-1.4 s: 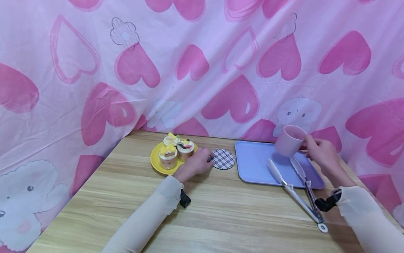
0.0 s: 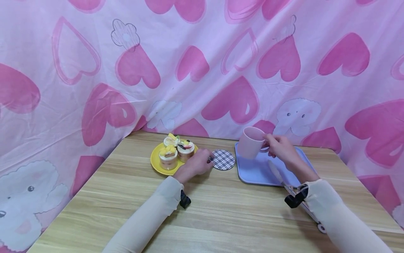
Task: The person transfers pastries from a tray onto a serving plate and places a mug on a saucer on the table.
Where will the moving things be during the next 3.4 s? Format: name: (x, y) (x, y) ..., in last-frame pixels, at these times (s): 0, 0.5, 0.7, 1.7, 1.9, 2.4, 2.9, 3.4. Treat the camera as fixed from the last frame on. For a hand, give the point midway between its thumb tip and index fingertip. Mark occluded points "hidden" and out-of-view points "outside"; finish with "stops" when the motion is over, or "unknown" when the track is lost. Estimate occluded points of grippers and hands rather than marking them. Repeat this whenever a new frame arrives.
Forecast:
pink mug: (251, 143) (240, 145) (238, 146) (229, 149) (228, 148) (225, 150) stops
right hand: (264, 138) (253, 140) (250, 140) (241, 142) (239, 143) (237, 144) stops

